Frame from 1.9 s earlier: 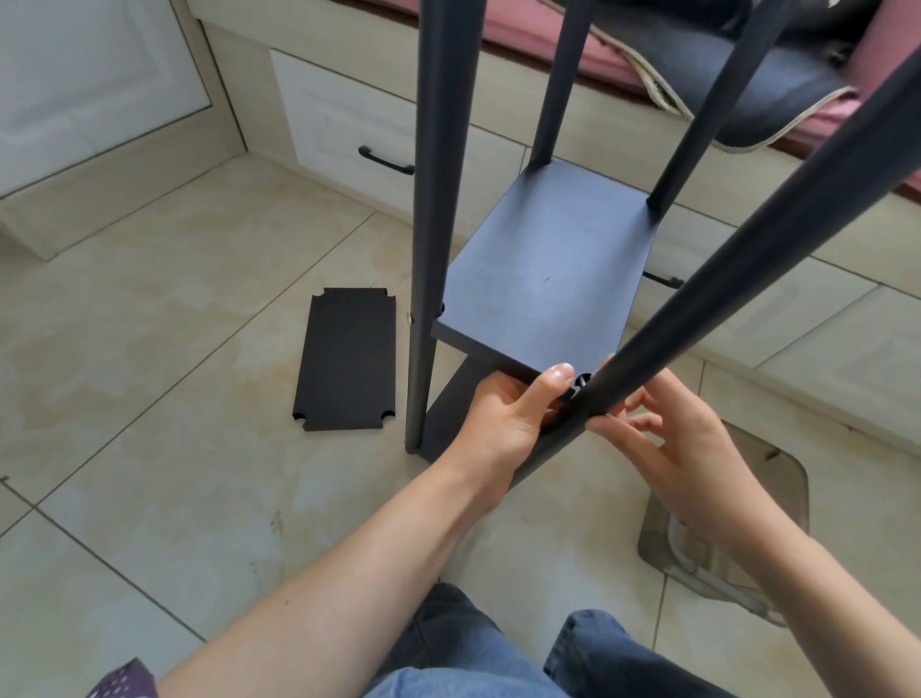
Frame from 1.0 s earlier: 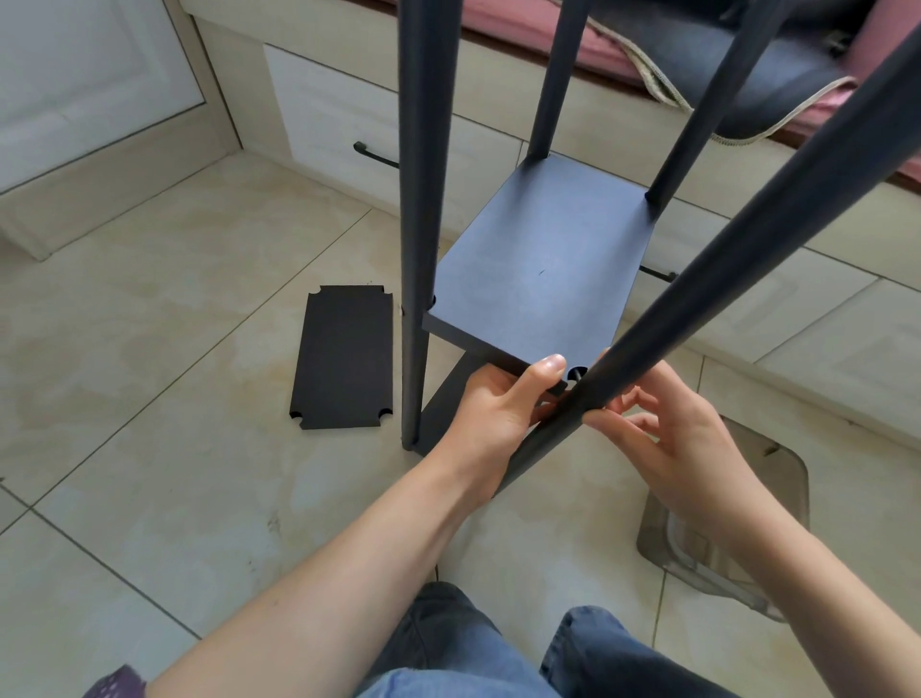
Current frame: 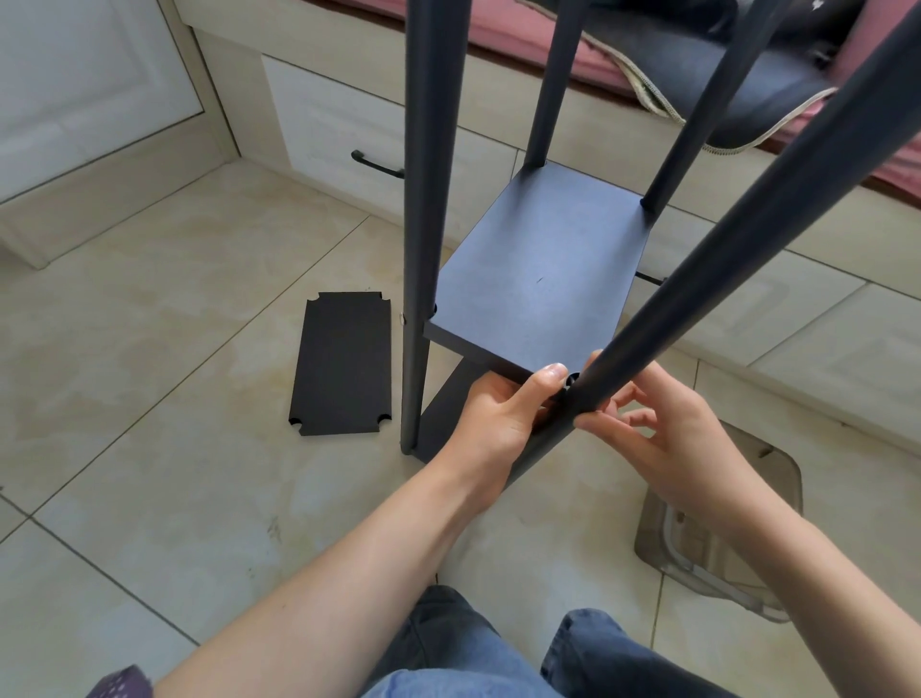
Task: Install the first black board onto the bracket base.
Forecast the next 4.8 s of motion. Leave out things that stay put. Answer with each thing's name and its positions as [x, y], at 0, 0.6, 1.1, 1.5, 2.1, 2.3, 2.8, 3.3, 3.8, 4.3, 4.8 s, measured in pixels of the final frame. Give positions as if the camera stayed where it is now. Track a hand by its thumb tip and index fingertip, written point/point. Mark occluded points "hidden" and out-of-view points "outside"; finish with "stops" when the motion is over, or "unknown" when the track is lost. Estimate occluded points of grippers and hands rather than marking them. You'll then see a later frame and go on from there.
black shelf rack with four poles: [540, 269] [537, 270] [543, 269] [539, 272] [540, 279] [544, 278] [549, 265] [557, 271] [584, 267] [622, 272] [634, 277]
left hand: [561, 360]/[567, 403] [554, 366]/[565, 387] [558, 368]/[569, 384] [555, 377]/[569, 379] [545, 389]/[512, 414] [554, 406]/[529, 390] [606, 422]/[611, 327] [596, 425]/[611, 340] [613, 419]/[605, 328] [657, 413]/[642, 335] [666, 410]/[653, 332]
right hand: [577, 422]/[580, 381] [570, 419]/[579, 376] [577, 418]/[588, 371] [575, 420]/[577, 377] [583, 427]/[612, 331] [611, 400]/[621, 334] [578, 332]/[559, 340] [587, 331]/[547, 336] [704, 449]/[677, 459] [717, 518]/[711, 523] [669, 485]/[663, 486]

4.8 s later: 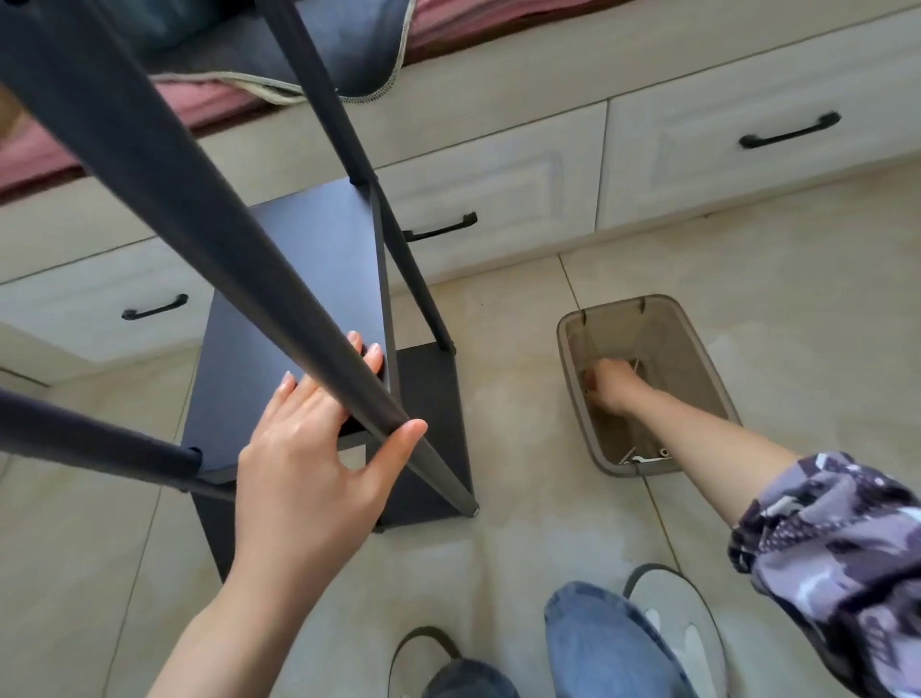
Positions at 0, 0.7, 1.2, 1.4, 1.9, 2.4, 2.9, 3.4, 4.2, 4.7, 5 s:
black shelf rack with four poles: [292, 319] [291, 316] [276, 328] [272, 331] [240, 332] [127, 443] [146, 486] [156, 510] [182, 523] stops
small metal hex key: hidden hidden hidden [459, 393] hidden hidden hidden [215, 534] [213, 567] [202, 585] [204, 575]
left hand: [424, 416]/[376, 340] [423, 414]/[392, 347] [423, 412]/[385, 377] [431, 415]/[384, 374] [396, 378]/[351, 356] [195, 554]/[165, 473] [175, 584]/[154, 528] [183, 605]/[178, 555] [203, 627]/[203, 580] [198, 630]/[191, 583] [204, 628]/[195, 586]
right hand: [592, 391]/[590, 394] [600, 388]/[601, 389] [538, 370]/[533, 385] [466, 372]/[451, 394] [395, 356]/[392, 381] [288, 447]/[272, 473] [235, 507]/[229, 533] [215, 527]/[204, 554] [211, 562]/[208, 573] [203, 586]/[199, 588] [206, 575]/[203, 580]

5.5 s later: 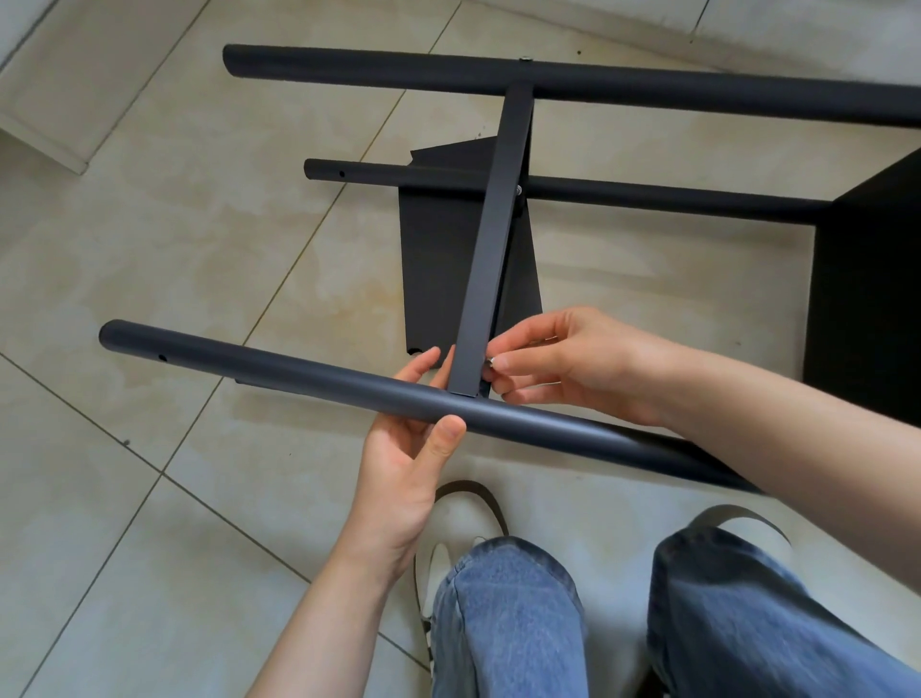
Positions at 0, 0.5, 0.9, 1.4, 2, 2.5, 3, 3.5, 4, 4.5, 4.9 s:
small metal hex key: [491, 361] [491, 372] [491, 381] [490, 393] [510, 400] [511, 393] [505, 390] [507, 387] [503, 390] stops
left hand: [469, 412]/[438, 350] [468, 406]/[447, 366] stops
right hand: [492, 368]/[483, 361] [470, 382]/[475, 391] [471, 388]/[485, 398] [478, 385]/[482, 386] [477, 385]/[470, 390] [471, 385]/[459, 406] [472, 385]/[474, 403] [459, 384]/[477, 406] [464, 387]/[481, 406] [454, 387]/[472, 414] [466, 388]/[481, 406]

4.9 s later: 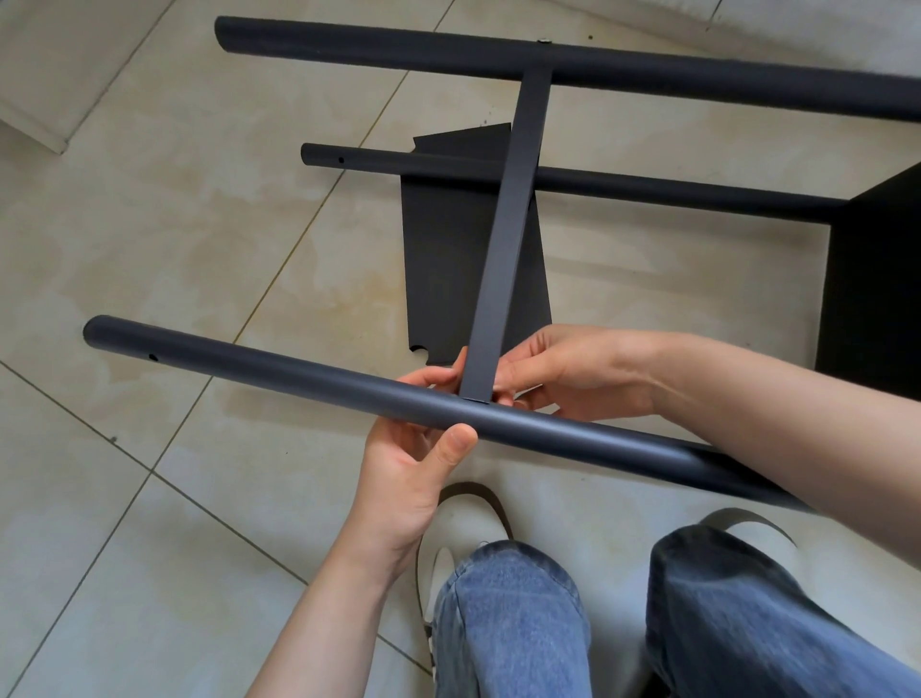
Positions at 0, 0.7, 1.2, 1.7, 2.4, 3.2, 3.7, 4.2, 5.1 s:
black shelf rack with four poles: [507, 237] [507, 237] [506, 239] [505, 238] [507, 238] [511, 241] [554, 156] outside outside
left hand: [481, 420]/[457, 367] [482, 421]/[458, 368] [482, 424]/[457, 368] [483, 419]/[463, 353] [482, 415]/[468, 352] [452, 374]/[466, 348] [492, 324]/[460, 251] unknown
right hand: [477, 392]/[494, 411] [479, 391]/[477, 415] [479, 395]/[495, 408] [485, 401]/[502, 410] [483, 403]/[493, 403] [462, 303]/[475, 307] [497, 246]/[528, 211] unknown

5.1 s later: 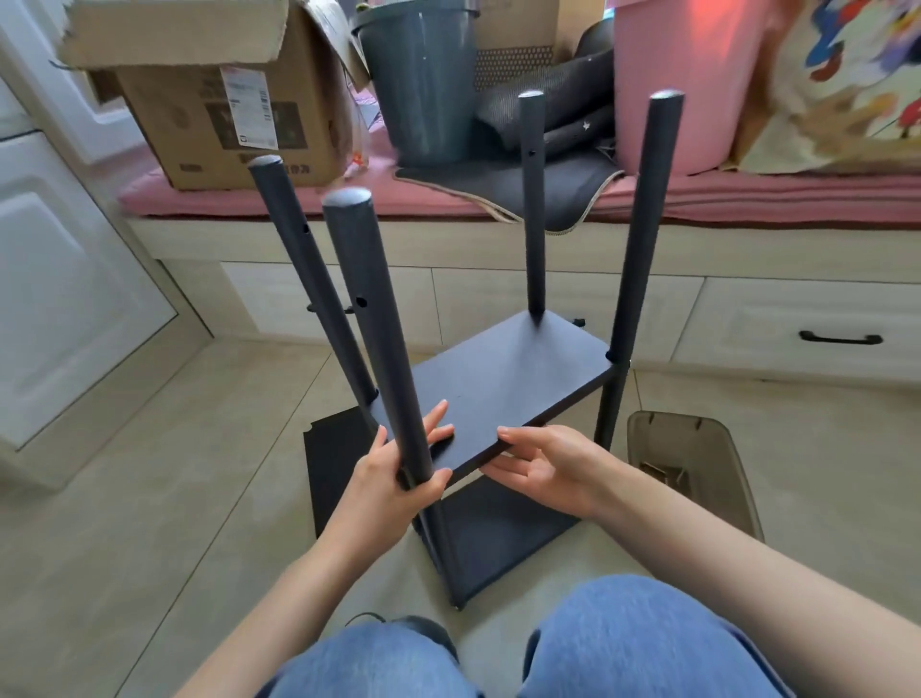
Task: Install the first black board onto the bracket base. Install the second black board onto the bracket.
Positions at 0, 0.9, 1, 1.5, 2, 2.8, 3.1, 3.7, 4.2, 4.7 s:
black shelf rack with four poles: [494, 389] [510, 380] [508, 377] [509, 373] [527, 365] stops
black board with notched corners: [338, 458] [338, 458] [338, 458] [338, 458] [338, 458] [338, 458] [338, 458] [332, 470] [322, 481] [295, 498]
left hand: [446, 469]/[442, 398] [415, 431]/[393, 385] [411, 425]/[390, 387] [406, 413]/[395, 382] [365, 468]/[363, 436] [282, 572]/[294, 562] [305, 564]/[314, 547] [332, 540]/[325, 517] [297, 518]/[302, 525] [263, 512]/[278, 516]
right hand: [492, 438]/[479, 423] [538, 416]/[525, 414] [535, 414]/[519, 411] [526, 410]/[515, 412] [487, 450]/[477, 458] [359, 519]/[363, 521] [366, 523]/[372, 515] [380, 517]/[401, 510] [358, 508]/[373, 513] [332, 508]/[342, 510]

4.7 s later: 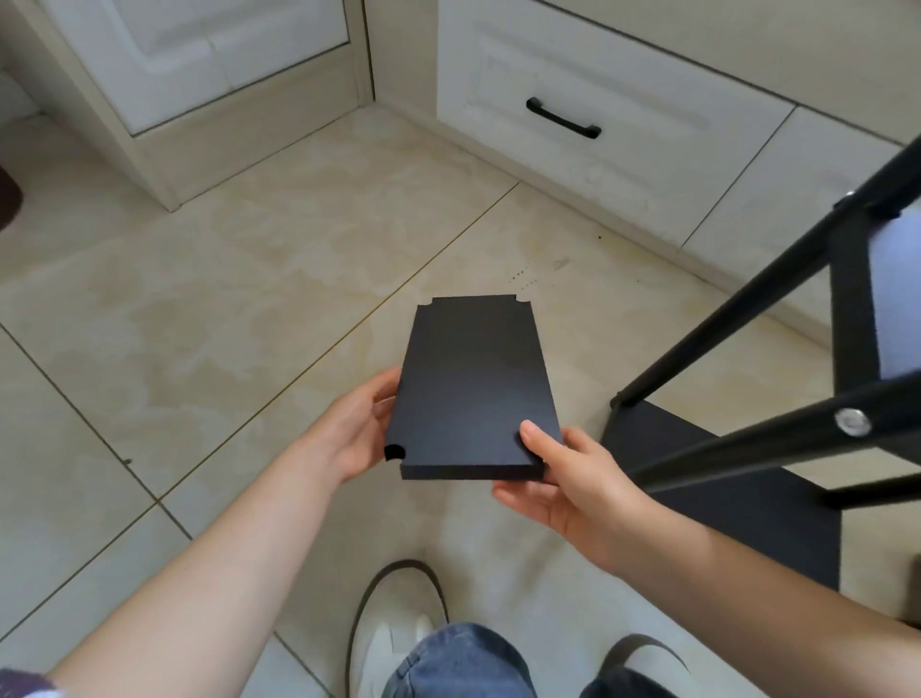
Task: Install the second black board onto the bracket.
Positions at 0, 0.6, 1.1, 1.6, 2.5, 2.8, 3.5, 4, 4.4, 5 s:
black board with notched corners: [471, 386] [516, 396] hidden hidden hidden hidden hidden hidden hidden hidden
left hand: [404, 370]/[421, 384] [379, 334]/[410, 327] unknown
right hand: [518, 427]/[519, 430] [664, 460]/[640, 463] unknown

